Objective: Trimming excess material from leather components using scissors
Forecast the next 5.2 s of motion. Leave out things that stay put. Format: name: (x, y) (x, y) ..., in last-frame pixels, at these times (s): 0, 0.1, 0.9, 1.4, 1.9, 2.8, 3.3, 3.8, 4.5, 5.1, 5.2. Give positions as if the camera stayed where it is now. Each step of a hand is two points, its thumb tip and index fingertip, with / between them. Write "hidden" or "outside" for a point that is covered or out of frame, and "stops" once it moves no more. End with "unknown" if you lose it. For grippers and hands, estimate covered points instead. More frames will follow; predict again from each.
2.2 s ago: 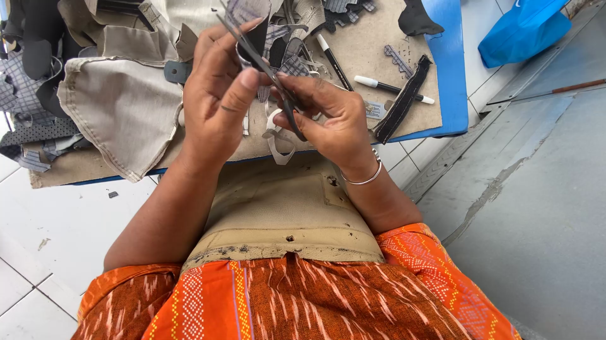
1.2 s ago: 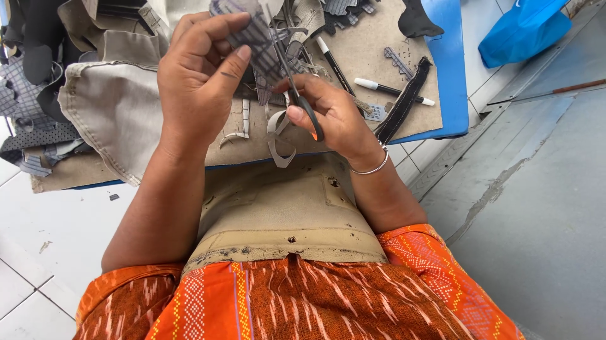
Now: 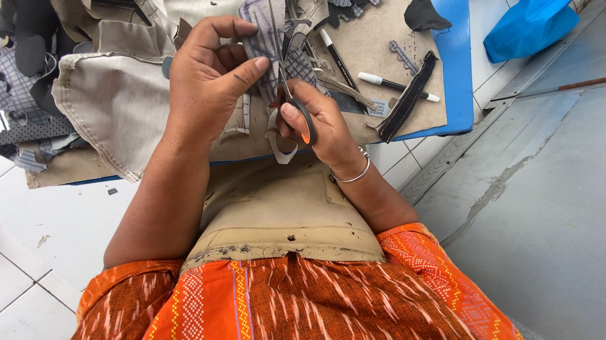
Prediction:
black and orange scissors: (285, 83) (285, 85) (286, 87) (288, 80) (289, 79) (321, 57) (328, 51) (323, 50) (403, 49) (332, 50) (334, 52)
grey plaid fabric piece: (263, 38) (261, 38) (265, 43) (269, 43) (261, 38) (301, 51) stops
large beige stitched fabric piece: (116, 104) (116, 104) (116, 104) (116, 104) (116, 104) (165, 82) (178, 80) (205, 77) (280, 111) (276, 121) (269, 116)
left hand: (265, 62)/(249, 33) (263, 60)/(246, 32) (266, 69)/(251, 39) (263, 55)/(251, 31) (255, 48)/(242, 26) (196, 43)/(169, 14) unknown
right hand: (282, 107)/(274, 108) (285, 106)/(273, 105) (284, 109)/(277, 108) (293, 120)/(292, 84) (305, 112)/(288, 88) (316, 87)/(306, 71) (306, 86)/(304, 60) (311, 68)/(306, 46) (359, 63)/(389, 25) (309, 68)/(317, 34) (312, 70)/(318, 35)

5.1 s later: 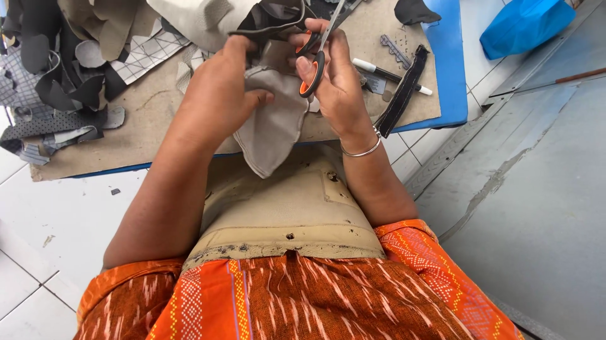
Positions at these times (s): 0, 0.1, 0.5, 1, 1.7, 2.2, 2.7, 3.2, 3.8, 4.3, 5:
black and orange scissors: (322, 42) (324, 44) (312, 80) (303, 68) (297, 90) (299, 97) (300, 93) (305, 87) (304, 84) (297, 91) (299, 88)
large beige stitched fabric piece: (270, 113) (262, 107) (223, 76) (232, 84) (223, 62) (226, 66) (224, 26) (234, 26) (228, 25) (227, 20) (224, 24)
left hand: (267, 97)/(250, 51) (259, 85)/(253, 38) (209, 35)/outside (223, 69)/(227, 16) (218, 29)/outside (209, 33)/outside (190, 14)/outside (228, 40)/outside (242, 57)/outside (273, 67)/(260, 30) (286, 71)/(249, 21)
right hand: (300, 61)/(307, 28) (303, 62)/(308, 28) (320, 118)/(300, 99) (313, 91)/(290, 89) (304, 120)/(290, 105) (307, 128)/(294, 118) (313, 130)/(287, 114) (303, 116)/(290, 98) (304, 116)/(292, 100) (295, 122)/(286, 107) (296, 120)/(283, 99)

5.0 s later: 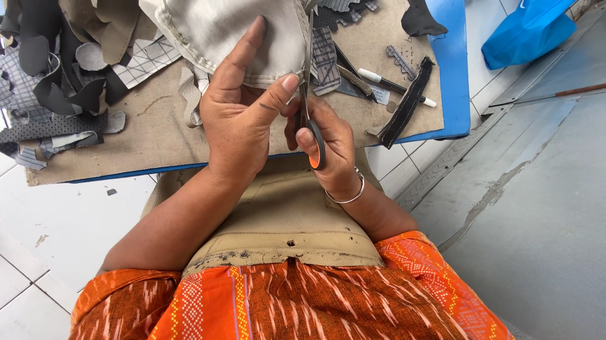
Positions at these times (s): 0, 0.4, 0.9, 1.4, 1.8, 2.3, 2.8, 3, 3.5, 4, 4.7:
black and orange scissors: (306, 99) (308, 109) (306, 98) (308, 64) (313, 68) (309, 77) (310, 87) (323, 73) (323, 73) (323, 73) hidden
large beige stitched fabric piece: (232, 33) (237, 38) (222, 45) (242, 48) (247, 46) (228, 45) (250, 46) (278, 48) (273, 78) (299, 69) (282, 69)
left hand: (293, 81)/(257, 29) (294, 87)/(264, 34) (241, 64)/(195, 17) (246, 80)/(226, 17) (249, 77)/(218, 15) (207, 71)/(178, 10) (225, 51)/(219, 35) (253, 67)/(256, 51) (271, 69)/(266, 56) (221, 66)/(241, 12) (274, 63)/(273, 56)
right hand: (302, 132)/(288, 109) (305, 133)/(285, 103) (296, 136)/(291, 108) (306, 99)/(319, 30) (308, 98)/(323, 45) (303, 95)/(307, 66) (312, 86)/(311, 63) (297, 90)/(316, 52) (288, 67)/(290, 53) (317, 47)/(323, 47) (290, 60)/(288, 49)

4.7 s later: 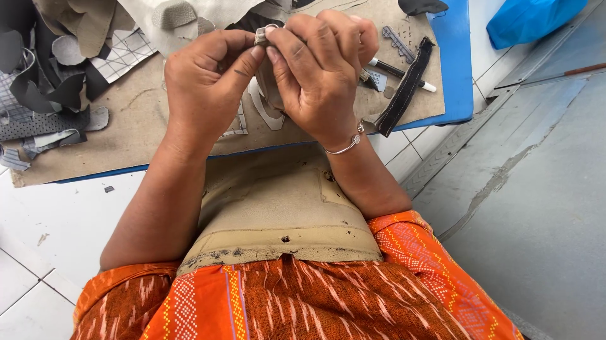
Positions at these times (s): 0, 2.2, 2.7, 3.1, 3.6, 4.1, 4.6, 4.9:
black and orange scissors: hidden (308, 61) (313, 71) (342, 70) (296, 77) (292, 72) (304, 74) (309, 79)
large beige stitched fabric piece: (267, 57) hidden hidden hidden (259, 68) (255, 70) (248, 80) (252, 87)
right hand: (273, 46)/(271, 35) (323, 87)/(312, 53) (337, 108)/(321, 77) (346, 116)/(332, 74) (314, 107)/(290, 84) (305, 103)/(295, 78) (329, 97)/(308, 83) (334, 96)/(309, 82)

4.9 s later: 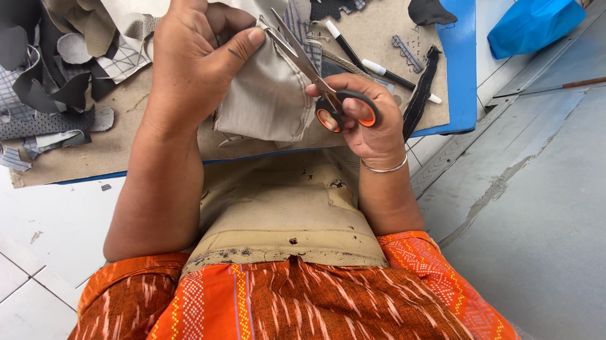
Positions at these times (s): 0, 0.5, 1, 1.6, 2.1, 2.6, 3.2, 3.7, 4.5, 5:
black and orange scissors: (320, 83) (324, 77) (304, 84) (298, 87) (318, 72) (306, 61) (306, 55) (301, 80) (317, 76) (315, 77)
large beige stitched fabric piece: (263, 90) (262, 85) (264, 84) (262, 42) outside outside outside outside outside outside
left hand: (260, 30)/(239, 15) (256, 33)/(248, 23) (241, 24)/(238, 22) (246, 7)/outside outside (257, 36)/(258, 7) outside (233, 13)/outside (254, 23)/outside (253, 21)/outside
right hand: (347, 103)/(320, 86) (354, 95)/(333, 84) (321, 113)/(312, 91) (301, 111)/(297, 92) (304, 120)/(307, 80) (315, 92)/(300, 77) (307, 98)/(303, 69) (325, 111)/(298, 97) (351, 104)/(319, 92) (348, 108)/(317, 93)

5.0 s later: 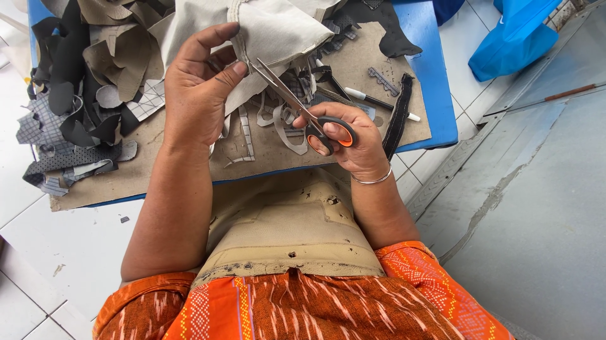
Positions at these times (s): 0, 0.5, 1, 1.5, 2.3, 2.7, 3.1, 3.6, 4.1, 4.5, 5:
black and orange scissors: (299, 106) (301, 101) (299, 102) (288, 100) (289, 97) (290, 100) (289, 102) (290, 104) (294, 103) (296, 101) (289, 99)
left hand: (247, 68)/(231, 30) (249, 69)/(233, 29) (250, 70)/(236, 30) (251, 69)/(233, 26) (251, 75)/(231, 22) (243, 64)/(199, 11) (246, 64)/(210, 14) (245, 65)/(209, 16) (246, 67)/(212, 18) (254, 74)/(225, 25) (264, 89)/(243, 35)
right hand: (327, 128)/(303, 119) (330, 122)/(306, 117) (328, 120)/(304, 115) (317, 117)/(292, 108) (321, 114)/(299, 109) (313, 122)/(298, 108) (312, 124)/(297, 112) (316, 123)/(298, 113) (317, 121)/(300, 112) (321, 114)/(300, 108) (311, 113)/(295, 104)

